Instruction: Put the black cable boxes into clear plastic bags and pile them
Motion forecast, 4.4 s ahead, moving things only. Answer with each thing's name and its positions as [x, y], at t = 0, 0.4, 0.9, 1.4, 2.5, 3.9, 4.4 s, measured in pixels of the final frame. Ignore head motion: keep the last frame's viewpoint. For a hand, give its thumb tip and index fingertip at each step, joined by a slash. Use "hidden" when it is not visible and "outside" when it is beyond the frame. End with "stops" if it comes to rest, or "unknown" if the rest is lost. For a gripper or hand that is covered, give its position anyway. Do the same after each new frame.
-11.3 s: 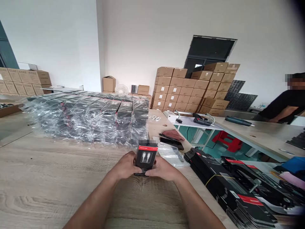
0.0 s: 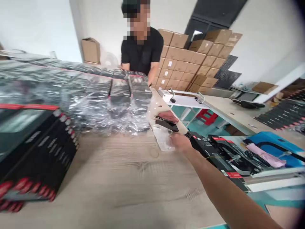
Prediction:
black cable box: hidden [17, 139] [17, 139] [48, 155] [120, 179] [123, 183] [119, 175]
clear plastic bag: hidden hidden hidden hidden [165, 141] [129, 145] [127, 145]

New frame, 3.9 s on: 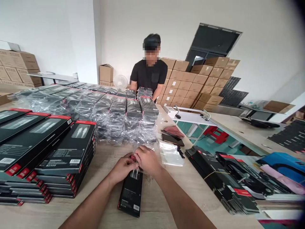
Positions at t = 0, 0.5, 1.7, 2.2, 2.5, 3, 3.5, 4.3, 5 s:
black cable box: [132, 190] [129, 182] [130, 180] [129, 182] [127, 183] [128, 184] [125, 194] [129, 186] [131, 183]
clear plastic bag: [140, 153] [139, 153] [135, 152] [135, 152] [132, 151] [134, 154] [140, 157] [142, 153] [143, 152]
left hand: [139, 163]/[139, 170] [136, 160]/[137, 161] [135, 158]/[134, 160] [133, 160]/[135, 162] [130, 157]/[132, 161] [134, 160]/[134, 164] [132, 173]/[132, 160] [135, 166]/[135, 157] [134, 163]/[136, 156]
right hand: [136, 154]/[137, 157] [140, 153]/[140, 151] [142, 156]/[138, 156] [143, 154]/[141, 153] [135, 157]/[134, 161] [139, 155]/[136, 154] [144, 154]/[142, 155] [138, 156]/[135, 158] [150, 163]/[149, 165]

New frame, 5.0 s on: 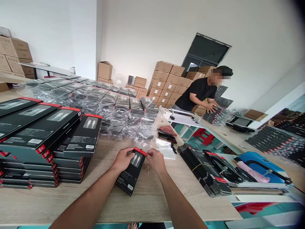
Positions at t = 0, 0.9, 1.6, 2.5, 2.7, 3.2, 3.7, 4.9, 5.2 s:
black cable box: [132, 170] [145, 172] [147, 173] [168, 135] [159, 129] [169, 134] hidden hidden hidden
clear plastic bag: [143, 145] [148, 153] [147, 169] [169, 133] [160, 127] [169, 132] hidden hidden hidden
black cable box: [83, 134] [83, 134] [83, 134] [83, 134] [83, 134] [83, 134] [119, 148] [142, 173] [141, 172]
clear plastic bag: hidden hidden hidden hidden hidden hidden hidden [174, 144] [168, 138]
left hand: [135, 154]/[136, 148] [140, 160]/[139, 156] [140, 181]/[140, 173] [147, 170]/[142, 156] [140, 172]/[137, 160] [144, 170]/[142, 159] [126, 149]/[132, 147] [142, 162]/[145, 149] [142, 162]/[145, 150]
right hand: [149, 154]/[147, 156] [151, 164]/[152, 153] [147, 186]/[145, 170] [167, 140]/[164, 142] [159, 130]/[158, 134] [140, 144]/[137, 138] [132, 172]/[120, 162] [183, 140]/[184, 141] [174, 140]/[176, 141]

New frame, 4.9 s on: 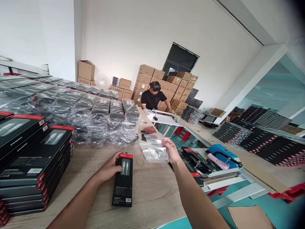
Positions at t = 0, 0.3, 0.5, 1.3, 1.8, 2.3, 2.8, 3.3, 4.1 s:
black cable box: [124, 180] [123, 179] [124, 180] [124, 182] [124, 181] [128, 188] stops
clear plastic bag: [154, 145] [150, 139] [149, 148] [146, 145] [141, 150] [135, 156] stops
left hand: [123, 169]/[127, 154] [123, 169]/[127, 154] [123, 168]/[127, 154] [123, 166]/[126, 156] [123, 165]/[126, 164] [131, 164]/[131, 167] [133, 166]/[131, 167] [133, 165]/[131, 169] [132, 166]/[129, 170]
right hand: [163, 141]/[164, 142] [156, 141]/[157, 141] [154, 146]/[154, 145] [148, 148]/[150, 151] unknown

